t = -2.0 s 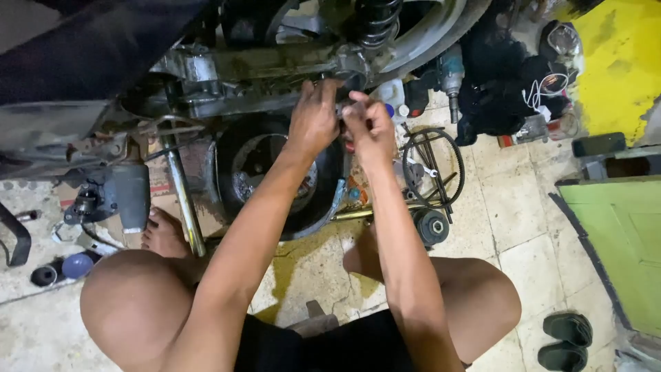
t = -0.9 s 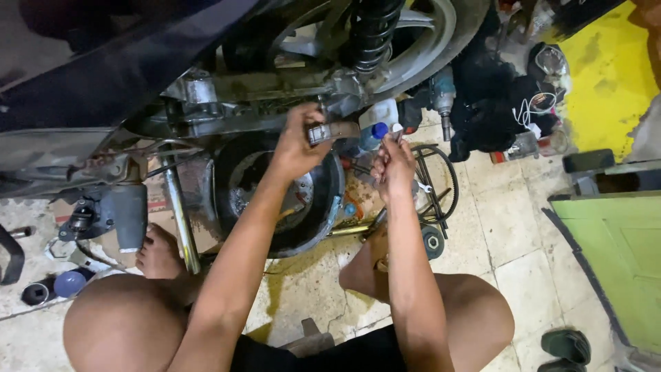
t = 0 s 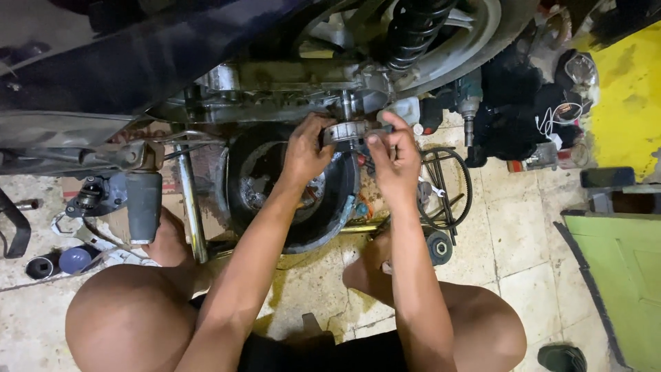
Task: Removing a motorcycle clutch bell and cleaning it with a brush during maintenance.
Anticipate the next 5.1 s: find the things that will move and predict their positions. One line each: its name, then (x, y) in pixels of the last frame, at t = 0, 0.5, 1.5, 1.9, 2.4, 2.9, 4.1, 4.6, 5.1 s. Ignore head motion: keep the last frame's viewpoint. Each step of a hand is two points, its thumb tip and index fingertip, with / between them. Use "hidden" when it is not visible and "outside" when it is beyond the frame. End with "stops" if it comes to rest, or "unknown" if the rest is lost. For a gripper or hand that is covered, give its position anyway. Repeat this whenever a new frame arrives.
reddish-brown sandpaper piece: (384, 132) (379, 129) (370, 153) (367, 156) (412, 144) (387, 130) (375, 129) (386, 136) (370, 117)
left hand: (332, 138)/(334, 123) (336, 138)/(346, 120) (353, 153)/(369, 122) (361, 152)/(367, 121) (354, 142)/(351, 98) (341, 132)/(357, 119) (342, 135)/(352, 119) (345, 136)/(353, 120) (346, 140)/(351, 115)
right hand: (373, 137)/(378, 146) (376, 126)/(386, 140) (375, 158)/(383, 133) (392, 148)/(380, 148) (401, 153)/(408, 150) (385, 137)/(383, 131) (367, 137)/(367, 136) (381, 146)/(375, 143) (358, 130)/(355, 129)

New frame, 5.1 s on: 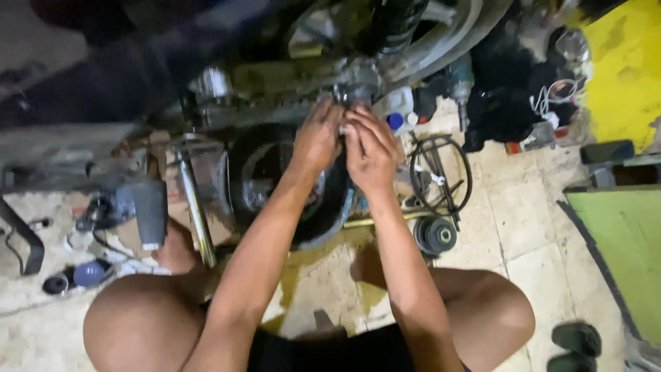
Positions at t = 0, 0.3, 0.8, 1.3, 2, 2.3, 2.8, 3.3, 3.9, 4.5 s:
reddish-brown sandpaper piece: (358, 110) (361, 108) (379, 113) (374, 114) (376, 118) (370, 119) (366, 119) (361, 119) hidden hidden
left hand: (339, 135)/(342, 111) (339, 128)/(342, 113) (346, 126)/(349, 111) (327, 129)/(337, 117) (342, 135)/(350, 110) stops
right hand: (349, 123)/(345, 122) (356, 119)/(351, 123) (374, 115)/(375, 112) (373, 120)/(368, 114) (373, 125)/(369, 119) (363, 131)/(361, 123) (357, 119)/(352, 115) (358, 128)/(357, 113) (371, 122)/(369, 119) (351, 128)/(352, 120)

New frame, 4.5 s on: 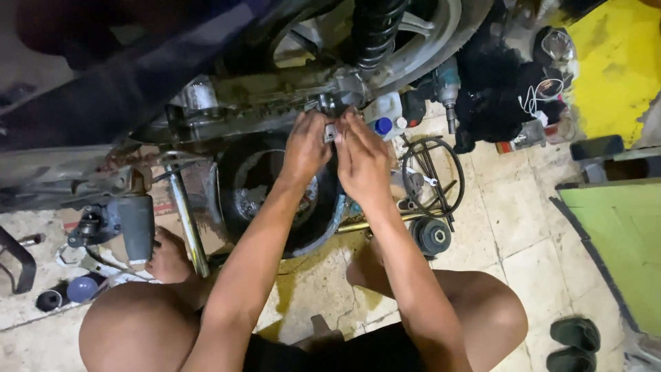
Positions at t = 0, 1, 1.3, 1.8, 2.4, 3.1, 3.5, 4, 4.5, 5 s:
reddish-brown sandpaper piece: hidden (341, 127) (339, 126) (346, 120) (352, 121) (357, 117) (363, 113) (321, 190) (305, 213) (298, 214)
left hand: (330, 140)/(328, 123) (335, 140)/(331, 123) (331, 139)/(333, 118) (331, 141)/(331, 121) (331, 136)/(330, 117) (332, 138)/(330, 119) (331, 138)/(331, 119) (319, 144)/(319, 126) (337, 117)/(328, 123) (318, 124)/(319, 122)
right hand: (335, 134)/(336, 126) (337, 145)/(338, 138) (335, 141)/(338, 128) (347, 133)/(348, 123) (355, 136)/(352, 140) (352, 123)/(350, 135) (365, 119)/(358, 116) (318, 193)/(319, 193) (299, 211)/(303, 218) (292, 210)/(300, 211)

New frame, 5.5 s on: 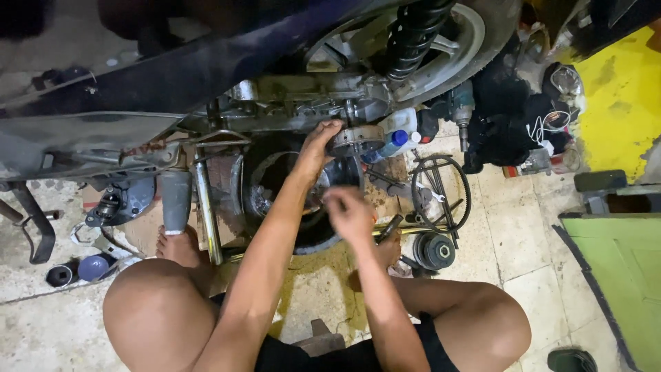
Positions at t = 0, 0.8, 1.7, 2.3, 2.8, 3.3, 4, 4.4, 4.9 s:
round metal clutch bell: (355, 137) (361, 139) (358, 173) (418, 161) (391, 177) (403, 178) (407, 179) (416, 174) (422, 176)
left hand: (339, 123)/(341, 124) (349, 132)/(348, 130) (352, 148)/(357, 153) (406, 123)/(385, 108) (355, 160)/(365, 140) (396, 197)/(403, 120) (386, 220)/(383, 112) (396, 203)/(389, 98) (394, 196)/(388, 107)
right hand: (327, 199)/(324, 196) (383, 122)/(380, 121) (386, 152)/(376, 155) (482, 152)/(435, 158) (425, 191)/(430, 164) (416, 213)/(441, 168) (419, 225)/(448, 175) (448, 216)/(455, 169) (470, 212)/(458, 164)

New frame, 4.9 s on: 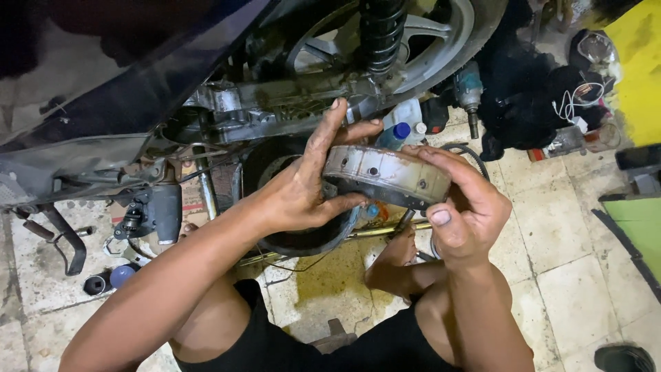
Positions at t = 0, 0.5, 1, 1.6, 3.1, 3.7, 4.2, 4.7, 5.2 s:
round metal clutch bell: (386, 176) (376, 181) (359, 165) (341, 161) (350, 191) (347, 191) (342, 188) (309, 154) (290, 163)
left hand: (368, 198)/(336, 110) (367, 193)/(313, 127) (296, 132)/(348, 113) (299, 142)/(336, 132) (317, 164)/(354, 128) (320, 157)/(349, 129) (322, 145)/(331, 119) (317, 161)/(297, 144) (291, 162)/(286, 145)
right hand: (434, 211)/(429, 159) (404, 228)/(420, 169) (366, 203)/(390, 172) (347, 207)/(357, 197) (352, 222)/(399, 156) (392, 178)/(390, 154) (383, 160)/(375, 149) (366, 136)/(337, 124) (306, 147)/(304, 146)

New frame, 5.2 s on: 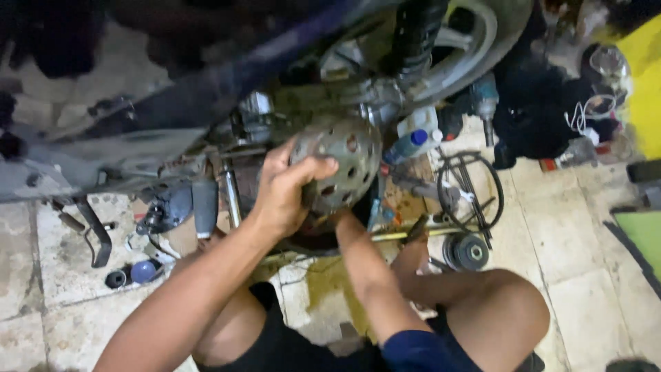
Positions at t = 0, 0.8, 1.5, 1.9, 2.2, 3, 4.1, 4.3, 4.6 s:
round metal clutch bell: (336, 163) (338, 159) (323, 167) (338, 182) (339, 173) (340, 179) (346, 184) (341, 176) (342, 156)
reddish-brown sandpaper piece: hidden hidden (382, 195) (353, 186) (381, 157) (361, 167) (357, 166) (347, 181) (346, 159)
left hand: (338, 162)/(332, 146) (314, 140)/(318, 136) (283, 140)/(300, 137) (304, 160)/(327, 169) (302, 157)/(324, 165) (303, 153)/(327, 173) (321, 153)/(341, 178) (319, 158)/(337, 181) (328, 130)/(342, 152)
right hand: (332, 150)/(328, 149) (321, 189)/(322, 195) (383, 201)/(382, 188) (343, 185)/(352, 184) (390, 158)/(384, 151) (363, 174)/(369, 163) (351, 160)/(360, 171) (336, 188)/(345, 193) (335, 168)/(343, 174)

